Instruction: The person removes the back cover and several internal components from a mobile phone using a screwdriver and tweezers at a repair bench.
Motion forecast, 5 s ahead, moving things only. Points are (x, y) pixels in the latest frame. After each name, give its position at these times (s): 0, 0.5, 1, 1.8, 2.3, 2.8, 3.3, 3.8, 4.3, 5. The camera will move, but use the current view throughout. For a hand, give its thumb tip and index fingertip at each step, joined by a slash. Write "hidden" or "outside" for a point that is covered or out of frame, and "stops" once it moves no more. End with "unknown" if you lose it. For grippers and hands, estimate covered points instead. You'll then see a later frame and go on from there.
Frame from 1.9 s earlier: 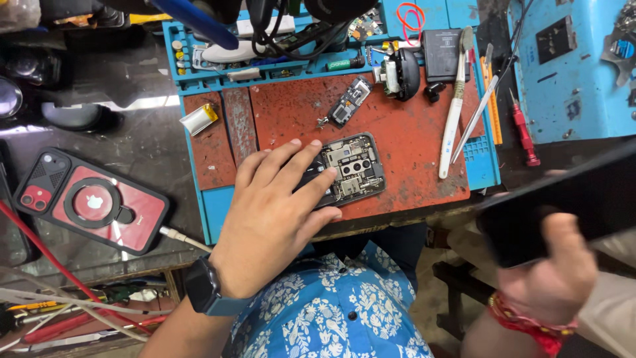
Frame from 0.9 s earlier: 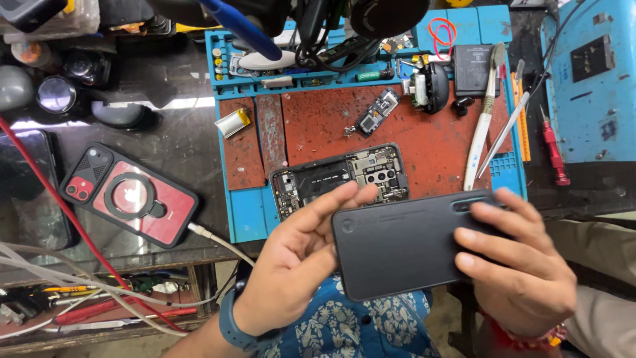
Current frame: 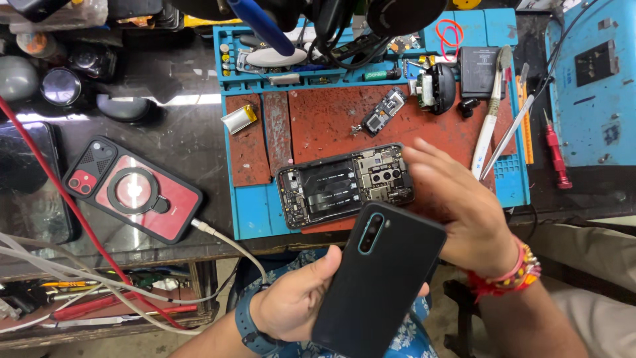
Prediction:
disassembled phone frame with exposed motherboard: (345, 186) (346, 191) (408, 147) (477, 74) stops
blue smartphone with white-labelled battery: (380, 280) (367, 278) (358, 282) (371, 220) (386, 228) (356, 255) (360, 254) (368, 257) (369, 242) (378, 245)
black phone back cover with case: (380, 280) (367, 278) (360, 283) hidden hidden (356, 260) (361, 259) (376, 266) (382, 264) (411, 299)
left hand: (335, 243)/(404, 256) (326, 246)/(396, 259) (323, 265)/(387, 258) (386, 267)/(345, 169) (392, 272)/(367, 175) (354, 251)/(392, 247) (362, 241)/(401, 239) (377, 252)/(405, 212) (380, 242)/(410, 197) (351, 234)/(426, 220)
right hand: (400, 229)/(417, 171) (394, 212)/(368, 155) (424, 190)/(443, 132) (462, 182)/(442, 184) (453, 190)/(429, 230) (410, 251)/(416, 177) (396, 238)/(417, 185) (406, 252)/(437, 209) (416, 238)/(449, 192) (465, 300)/(507, 261)

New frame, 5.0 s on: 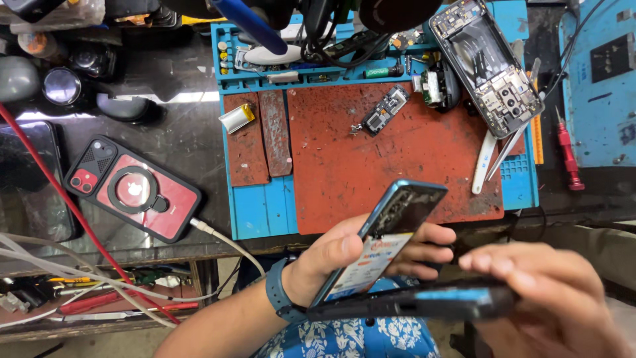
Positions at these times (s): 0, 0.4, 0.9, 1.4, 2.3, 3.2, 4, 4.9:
blue smartphone with white-labelled battery: (378, 247) (381, 251) (377, 252) (385, 225) (348, 211) (303, 206) (361, 220) (374, 230)
black phone back cover with case: (412, 301) (416, 330) (404, 334) (421, 239) (454, 231) (485, 223) (494, 195) (570, 201)
left hand: (349, 236)/(429, 220) (347, 242)/(434, 227) (340, 244)/(431, 226) (394, 269)/(387, 166) (358, 253)/(344, 150) (277, 223)/(308, 139) (309, 190)/(401, 175) (331, 193)/(414, 192)
right hand: (469, 303)/(514, 265) (537, 337)/(523, 321) outside/(520, 341) (421, 275)/(454, 193) (398, 298)/(415, 229) (450, 282)/(459, 201) (503, 234)/(476, 205) (545, 271)/(492, 225)

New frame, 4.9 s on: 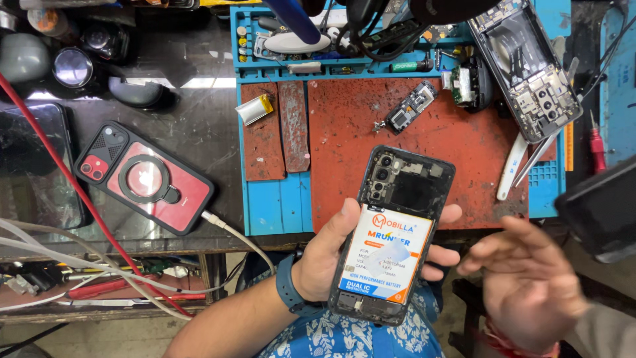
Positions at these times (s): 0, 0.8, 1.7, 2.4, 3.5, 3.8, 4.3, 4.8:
blue smartphone with white-labelled battery: (392, 235) (402, 265) (402, 194) (390, 181) stops
red precision screwdriver: (596, 149) (596, 149) (596, 149) (596, 149) (610, 197) (501, 198) (452, 186) (446, 185)
left hand: (349, 194)/(436, 195) (395, 226)/(421, 257) (344, 238)/(321, 168) (332, 221)/(317, 158) (343, 221)/(337, 171) (347, 221)/(349, 190) stops
right hand: (572, 285)/(513, 231) (474, 244)/(473, 212) (458, 224)/(488, 188) (583, 193)/(603, 185) outside/(628, 214) (513, 222)/(518, 200) (459, 204)/(471, 194) (479, 220)/(462, 189)

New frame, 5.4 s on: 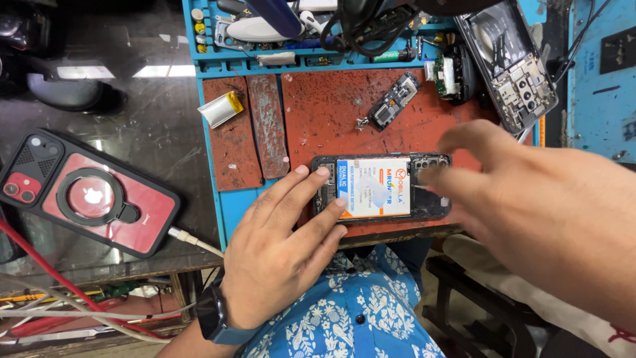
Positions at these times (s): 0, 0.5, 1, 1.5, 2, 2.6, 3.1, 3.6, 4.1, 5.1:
red precision screwdriver: hidden hidden (435, 186) (405, 158) (414, 141) (375, 126) (369, 93) (355, 100) (343, 109) (396, 98)
left hand: (340, 233)/(340, 202) (338, 233)/(338, 202) (338, 232)/(340, 203) (350, 191)/(348, 162) (367, 156)/(367, 142) (308, 183)/(309, 160) (297, 188)/(298, 166) (283, 189)/(281, 171) (268, 190)/(263, 174) (296, 175)/(298, 141)
right hand: (472, 223)/(449, 180) (465, 239)/(447, 178) (471, 219)/(446, 188) (429, 185)/(428, 164) (437, 160)/(436, 139) (372, 138)/(358, 110) (359, 100)/(352, 77) (336, 112)/(332, 100) (331, 122)/(337, 112) (379, 123)/(379, 89)

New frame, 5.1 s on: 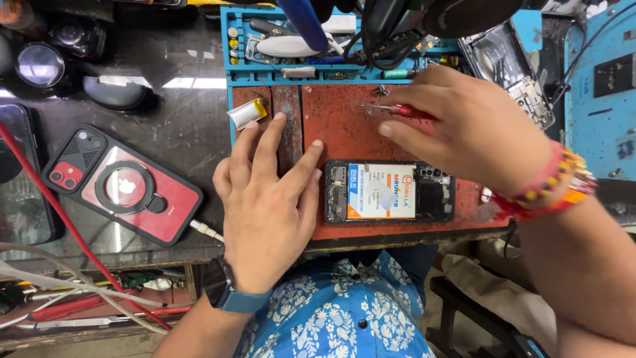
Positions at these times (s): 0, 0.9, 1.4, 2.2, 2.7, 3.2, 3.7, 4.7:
red precision screwdriver: (407, 111) (456, 195) (477, 192) (477, 208) (479, 213) (481, 215) (472, 215) (446, 214)
left hand: (314, 177)/(317, 146) (352, 229)/(346, 196) (354, 231)/(347, 195) (354, 232)/(347, 196) (353, 230)/(346, 195) (353, 231)/(346, 196) (353, 231)/(345, 196) (350, 229)/(340, 205)
right hand: (391, 133)/(392, 104) (469, 212)/(464, 196) (481, 202)/(486, 191) (482, 216)/(488, 207) (488, 233)/(479, 208) (491, 235)/(487, 203) (494, 235)/(487, 207) (455, 227)/(462, 215)

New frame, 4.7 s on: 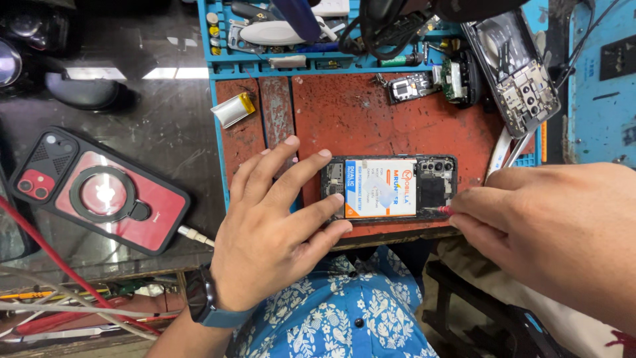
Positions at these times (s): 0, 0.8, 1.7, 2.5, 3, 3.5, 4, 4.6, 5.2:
red precision screwdriver: (446, 210) (440, 214) (437, 216) (442, 217) (475, 188) (500, 167) (458, 200) (443, 213) (465, 195)
right hand: (456, 224)/(463, 210) (458, 231)/(483, 229) (468, 252)/(450, 204) (467, 254)/(460, 215) (489, 203)/(480, 179) (492, 175)/(498, 157) (461, 219)/(461, 190) (424, 223)/(456, 206) (440, 204)/(466, 183)

